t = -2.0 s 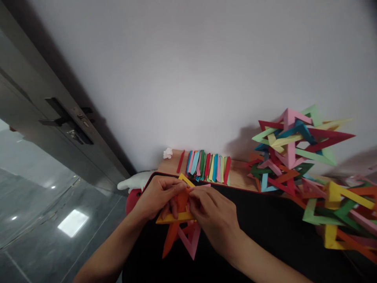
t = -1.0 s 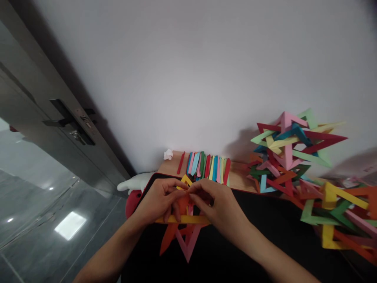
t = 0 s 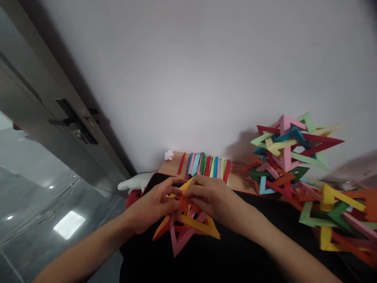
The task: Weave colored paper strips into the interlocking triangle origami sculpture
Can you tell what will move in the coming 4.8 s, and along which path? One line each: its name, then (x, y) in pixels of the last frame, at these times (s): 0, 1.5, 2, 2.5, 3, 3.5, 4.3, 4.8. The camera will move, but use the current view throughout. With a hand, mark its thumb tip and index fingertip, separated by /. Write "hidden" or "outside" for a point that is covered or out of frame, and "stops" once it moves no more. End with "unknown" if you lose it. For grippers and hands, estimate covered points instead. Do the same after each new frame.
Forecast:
yellow, pink and orange origami sculpture: (186, 218) (186, 221) (186, 224) (185, 223) (187, 222) (189, 215) (195, 201) (191, 196)
left hand: (186, 203)/(188, 182) (190, 208)/(187, 187) (189, 209)/(188, 193) (185, 202)/(183, 192) (183, 208)/(185, 198) (191, 194)/(196, 192) (196, 181)/(198, 173) (190, 181)/(192, 180)
right hand: (188, 196)/(183, 204) (188, 204)/(179, 204) (185, 207)/(179, 210) (185, 207)/(178, 210) (191, 206)/(187, 219) (195, 190)/(192, 201) (203, 185)/(197, 184) (207, 177)/(203, 177)

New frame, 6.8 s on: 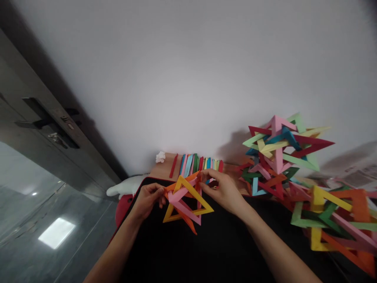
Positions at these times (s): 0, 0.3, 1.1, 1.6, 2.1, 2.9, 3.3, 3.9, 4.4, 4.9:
yellow, pink and orange origami sculpture: (186, 202) (188, 204) (188, 220) (195, 206) (198, 215) (194, 219) (194, 219) (192, 214) stops
left hand: (168, 189)/(165, 194) (167, 197)/(168, 196) (194, 205)/(203, 167) (199, 200)/(200, 173) (196, 199)/(200, 183) (188, 213)/(192, 189) (188, 206)/(190, 191) (185, 195)/(180, 191) stops
right hand: (201, 183)/(199, 182) (204, 184)/(195, 177) (202, 192)/(193, 200) (204, 185)/(194, 187) (199, 190)/(195, 191) (190, 203)/(186, 198) (188, 205)/(184, 199) (192, 198)/(188, 194) (189, 199)/(186, 197) (188, 196)/(186, 191)

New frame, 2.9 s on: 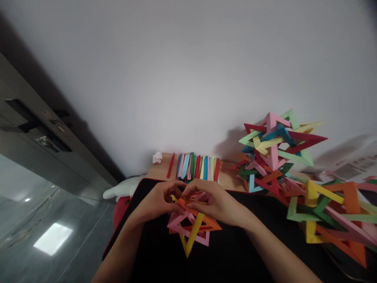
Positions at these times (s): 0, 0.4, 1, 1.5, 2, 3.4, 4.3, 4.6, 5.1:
yellow, pink and orange origami sculpture: (193, 221) (193, 220) (190, 216) (189, 218) (190, 218) (190, 222) (193, 219) (196, 217) (194, 210)
left hand: (187, 215)/(190, 190) (187, 207)/(188, 191) (183, 196)/(178, 192) (182, 196)/(178, 193) (183, 196)/(180, 193) (184, 196)/(181, 189) (183, 191)/(184, 194) (189, 188)/(189, 197) (188, 189)/(183, 198)
right hand: (188, 204)/(184, 199) (186, 206)/(182, 200) (190, 199)/(186, 195) (187, 200)/(184, 198) (186, 198)/(184, 193) (185, 198)/(189, 193) (219, 230)/(212, 228) unknown

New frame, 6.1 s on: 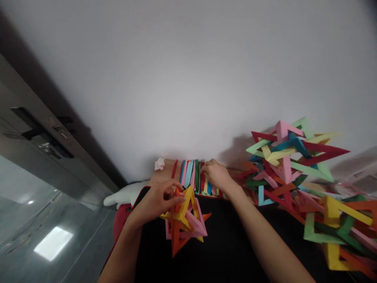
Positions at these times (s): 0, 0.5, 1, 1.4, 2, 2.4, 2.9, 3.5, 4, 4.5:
orange folded paper strip: hidden (190, 173) (192, 173) (202, 159) (210, 213) (211, 211) (209, 220) (206, 217) stops
right hand: (203, 172)/(197, 176) (202, 173)/(197, 176) (193, 178)/(191, 181) (201, 161)/(197, 158) (199, 214)/(196, 203) (198, 198)/(196, 195) (191, 207)/(189, 207) stops

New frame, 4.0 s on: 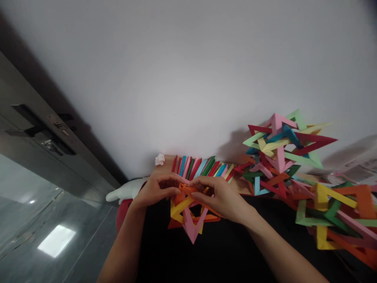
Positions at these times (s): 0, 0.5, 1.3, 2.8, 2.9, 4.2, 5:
yellow, pink and orange origami sculpture: (190, 210) (189, 210) (189, 210) (190, 211) (189, 211) (188, 212) (191, 223)
orange folded paper strip: (204, 204) (204, 205) (204, 205) (207, 207) (208, 208) (206, 217) (209, 221)
left hand: (182, 192)/(187, 184) (182, 192)/(187, 184) (183, 192)/(187, 184) (184, 193)/(188, 185) (184, 194)/(188, 185) (184, 195)/(187, 185) (186, 201)/(189, 193)
right hand: (193, 194)/(187, 193) (193, 196)/(187, 195) (193, 195)/(188, 194) (192, 194)/(190, 197) (192, 194)/(190, 197) (189, 193)/(188, 199) (189, 199)/(177, 187)

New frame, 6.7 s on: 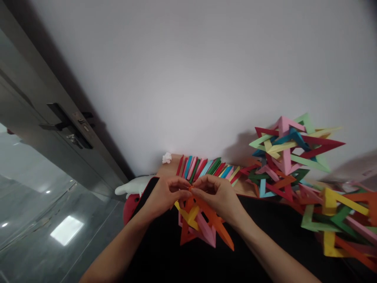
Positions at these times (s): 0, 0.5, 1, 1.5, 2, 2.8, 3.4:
yellow, pink and orange origami sculpture: (196, 219) (198, 224) (196, 226) (196, 225) (195, 224) (190, 235) (191, 226)
orange folded paper strip: (214, 220) (225, 224) (223, 228) (231, 228) (226, 235) (207, 242) (187, 231)
left hand: (193, 194)/(192, 190) (199, 201)/(197, 195) (200, 199)/(198, 197) (202, 199)/(199, 198) (199, 200)/(199, 196) (192, 199)/(197, 199) (193, 194)/(191, 181)
right hand: (192, 190)/(194, 189) (196, 200)/(199, 197) (200, 199)/(195, 197) (202, 197)/(193, 199) (199, 194)/(190, 194) (195, 199)/(194, 200) (199, 200)/(193, 195)

